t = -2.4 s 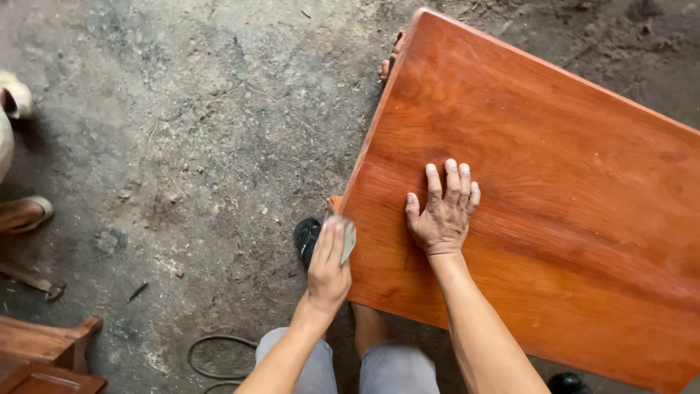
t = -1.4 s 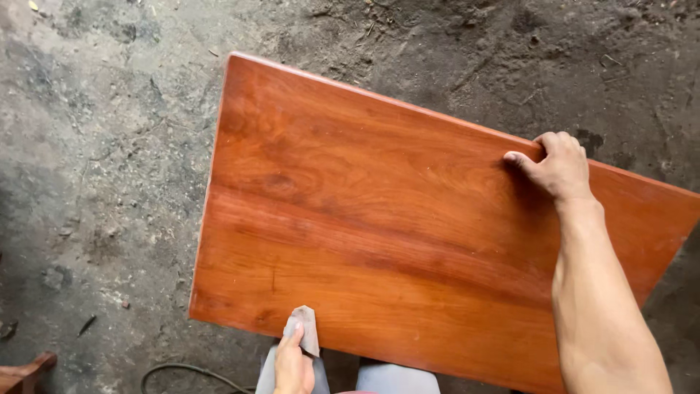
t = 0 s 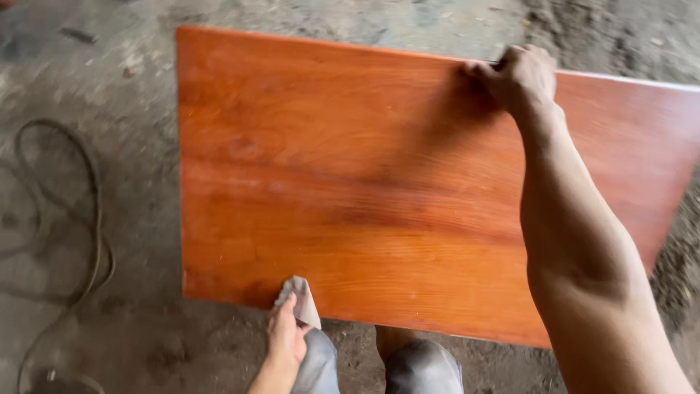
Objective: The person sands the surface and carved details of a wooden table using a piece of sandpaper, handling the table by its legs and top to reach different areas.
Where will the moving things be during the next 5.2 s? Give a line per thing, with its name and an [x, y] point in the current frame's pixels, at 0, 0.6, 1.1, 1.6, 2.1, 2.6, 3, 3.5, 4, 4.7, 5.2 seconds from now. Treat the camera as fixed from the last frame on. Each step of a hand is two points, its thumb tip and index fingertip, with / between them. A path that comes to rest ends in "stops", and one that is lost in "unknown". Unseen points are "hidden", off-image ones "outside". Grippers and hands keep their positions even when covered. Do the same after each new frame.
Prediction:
reddish wooden table: [421, 188] [477, 90] stops
folded gray sandpaper: [300, 302] [298, 204] [215, 137] [254, 113] [397, 69] [611, 253] outside [655, 222] [663, 200] [649, 194] [648, 171]
left hand: [290, 295]/[289, 289] [326, 222]/[325, 205] [259, 146]/[255, 135] [294, 123]/[271, 101] [427, 92]/[426, 60] [630, 221]/[617, 213] [637, 126]/[646, 82] [627, 131]/[637, 84] [636, 128]/[644, 82] [633, 125]/[643, 78] [631, 126]/[641, 79]
right hand: [470, 66]/[502, 74] [472, 115]/[516, 72] [481, 112]/[520, 73] [476, 116]/[513, 76] [493, 89]/[498, 62] [629, 247]/[625, 245] [698, 301]/outside [650, 232]/[665, 211] [658, 196]/[659, 194] [649, 184]/[642, 183] [647, 165]/[639, 168]

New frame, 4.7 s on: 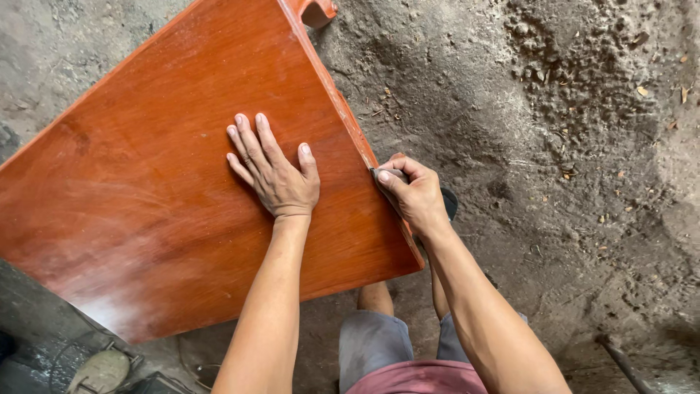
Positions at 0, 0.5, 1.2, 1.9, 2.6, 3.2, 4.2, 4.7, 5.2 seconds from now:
folded gray sandpaper: [389, 178] [379, 154] [378, 146] [327, 21] [337, 31] outside outside outside outside
right hand: [378, 172]/[379, 170] [368, 154]/[371, 155] [362, 140]/[366, 141] [301, 14]/[310, 20] [316, 31]/[326, 39] outside outside outside outside

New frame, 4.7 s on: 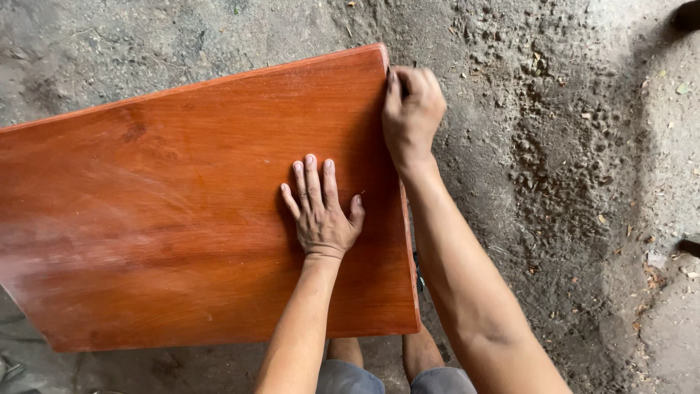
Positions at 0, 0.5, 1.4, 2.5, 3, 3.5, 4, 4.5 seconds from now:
folded gray sandpaper: [397, 83] [404, 61] [452, 364] [413, 325] [410, 334] [411, 334] [403, 298] [395, 259]
left hand: [356, 195]/[327, 160] [359, 203]/[332, 167] [349, 204]/[329, 181] [352, 224]/[323, 197] [351, 223]/[323, 198] [353, 220]/[326, 196] stops
right hand: [395, 73]/[395, 73] [399, 53]/[401, 55] [445, 361]/[448, 358] [403, 317]/[404, 318] [399, 328]/[401, 325] [398, 330]/[413, 319] [424, 320]/[437, 307] [398, 282]/[409, 257]

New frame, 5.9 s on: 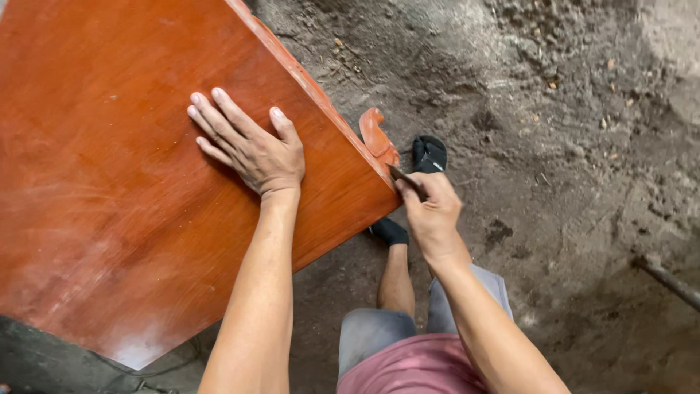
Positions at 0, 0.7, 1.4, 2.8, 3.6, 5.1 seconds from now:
folded gray sandpaper: [407, 182] [396, 182] [394, 192] [371, 130] [381, 132] hidden
left hand: [272, 107]/[212, 89] [275, 113]/[218, 97] [277, 113]/[219, 99] [283, 114]/[226, 100] [283, 104]/[218, 88] [289, 93]/[226, 74]
right hand: [403, 182]/[408, 176] [399, 186]/[402, 180] [392, 195]/[398, 184] [364, 141]/[373, 140] [367, 137]/[376, 140] outside

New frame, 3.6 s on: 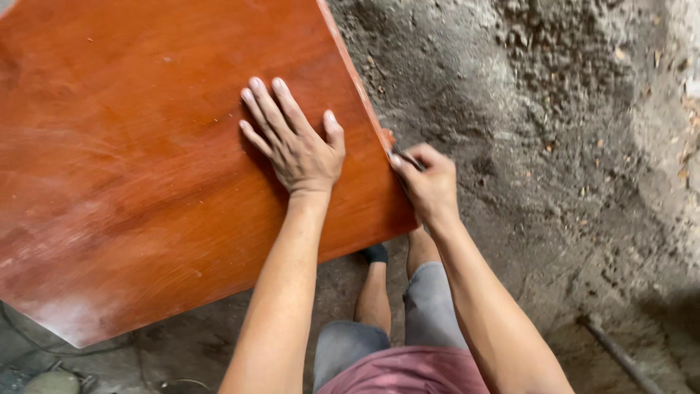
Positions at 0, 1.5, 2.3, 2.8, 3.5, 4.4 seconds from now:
folded gray sandpaper: [408, 160] hidden outside outside outside outside
left hand: [329, 110]/[274, 79] [341, 103]/[287, 68] [343, 101]/[291, 68] [346, 106]/[290, 68] stops
right hand: [394, 160]/[400, 165] outside outside outside outside outside

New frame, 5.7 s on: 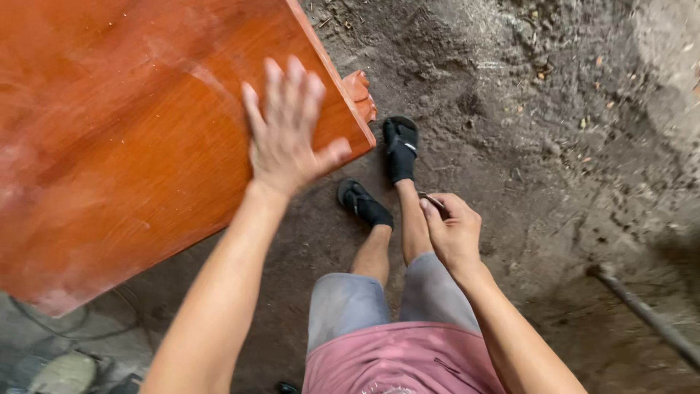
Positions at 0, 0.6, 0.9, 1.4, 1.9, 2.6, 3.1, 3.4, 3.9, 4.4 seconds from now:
reddish wooden table: [131, 98] [151, 74] [117, 80] [125, 84] [95, 92] outside outside outside outside outside
folded gray sandpaper: [434, 205] [419, 242] [414, 232] [423, 214] [388, 188] [330, 118] outside outside outside outside
left hand: [346, 145]/[314, 84] [370, 119]/[337, 90] [289, 159]/[273, 136] [238, 175]/[247, 164] [208, 171]/[222, 166] [123, 222]/[147, 211] outside outside outside outside
right hand: [425, 202]/[427, 197] [410, 240]/[412, 236] [410, 234]/[409, 225] [416, 214]/[424, 210] [391, 171]/[390, 174] [314, 98]/[317, 89] outside outside outside outside

